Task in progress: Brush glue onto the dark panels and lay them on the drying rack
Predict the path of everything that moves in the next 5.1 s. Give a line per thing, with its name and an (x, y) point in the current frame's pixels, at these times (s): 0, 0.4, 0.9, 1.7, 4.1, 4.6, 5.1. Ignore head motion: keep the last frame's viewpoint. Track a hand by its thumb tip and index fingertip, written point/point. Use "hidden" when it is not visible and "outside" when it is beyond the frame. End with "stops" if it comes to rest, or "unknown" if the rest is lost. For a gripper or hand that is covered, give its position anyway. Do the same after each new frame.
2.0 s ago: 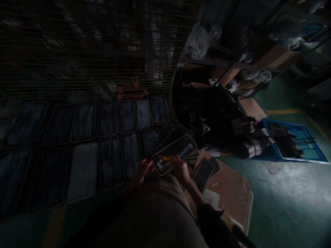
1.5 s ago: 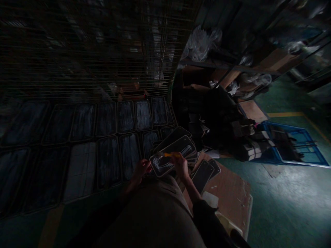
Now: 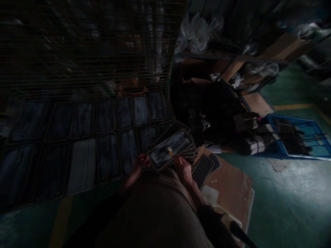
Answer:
orange-handled glue brush: (172, 154) (161, 167) (189, 148) (185, 155) (161, 157) (185, 142) (193, 142)
dark rounded panel: (170, 149) (169, 149) (168, 149) (168, 149) (55, 120) stops
dark rounded panel: hidden hidden hidden hidden (153, 140) (164, 141) (168, 143)
right hand: (176, 161)/(172, 157) (169, 174)/(166, 171) (193, 155)/(190, 151) (193, 161)/(189, 157) (164, 158)/(170, 153) (190, 151)/(187, 147) (198, 150)/(198, 146)

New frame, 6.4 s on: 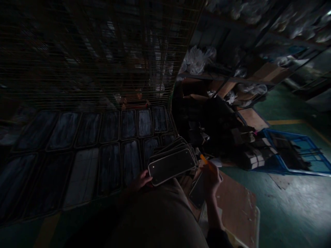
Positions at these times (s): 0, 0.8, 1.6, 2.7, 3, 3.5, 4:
orange-handled glue brush: (203, 158) (213, 157) (187, 159) (161, 176) (178, 166) (158, 170) (157, 164)
dark rounded panel: (172, 166) (173, 161) (168, 160) (166, 159) (167, 159) (167, 158) (166, 156)
left hand: (155, 177)/(154, 172) (161, 171)/(162, 166) (155, 174)/(151, 172) stops
right hand: (207, 168)/(209, 162) (219, 169)/(222, 164) (191, 166)/(188, 162) (170, 175)/(168, 174) (183, 167)/(183, 166) (162, 173)/(158, 171) (163, 163)/(162, 162)

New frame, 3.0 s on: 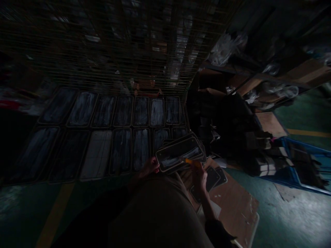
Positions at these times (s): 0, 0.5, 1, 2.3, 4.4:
orange-handled glue brush: (188, 161) (169, 162) (168, 155) (175, 160) (171, 168)
right hand: (194, 164)/(193, 162) (172, 166)/(168, 163) (174, 156)/(172, 155) (181, 162)/(178, 160) (176, 172)/(172, 169)

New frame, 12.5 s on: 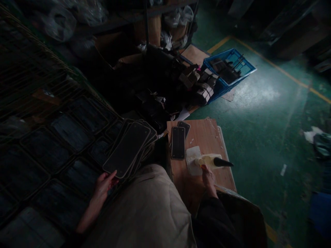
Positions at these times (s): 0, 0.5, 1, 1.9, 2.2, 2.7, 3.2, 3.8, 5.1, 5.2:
orange-handled glue brush: (201, 163) (203, 166) (186, 159) (138, 139) (123, 164) (109, 161) (112, 160) (134, 134) (128, 149) (120, 158)
left hand: (118, 172)/(113, 174) (119, 172)/(114, 174) (117, 171)/(114, 173) (117, 169)/(114, 174) (116, 170)/(114, 173) (115, 171)/(113, 175) (114, 172)/(112, 175) (110, 173)/(109, 177) (115, 173)/(112, 176) (115, 173)/(112, 175)
right hand: (203, 168)/(201, 167) (209, 164)/(208, 164) unknown

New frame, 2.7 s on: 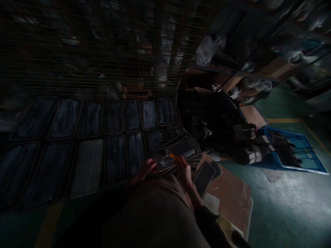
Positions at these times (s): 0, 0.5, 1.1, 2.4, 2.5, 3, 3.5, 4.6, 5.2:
orange-handled glue brush: (172, 156) (172, 155) (194, 150) (182, 156) (174, 158) (163, 172) (182, 159) (193, 163) (201, 155)
right hand: (176, 162)/(174, 159) (176, 157)/(174, 155) (197, 153)/(197, 151) (186, 165)/(182, 160) (178, 168)/(173, 163) (171, 181)/(165, 177) (185, 170)/(181, 165) (199, 170)/(195, 166) (206, 164)/(201, 159)

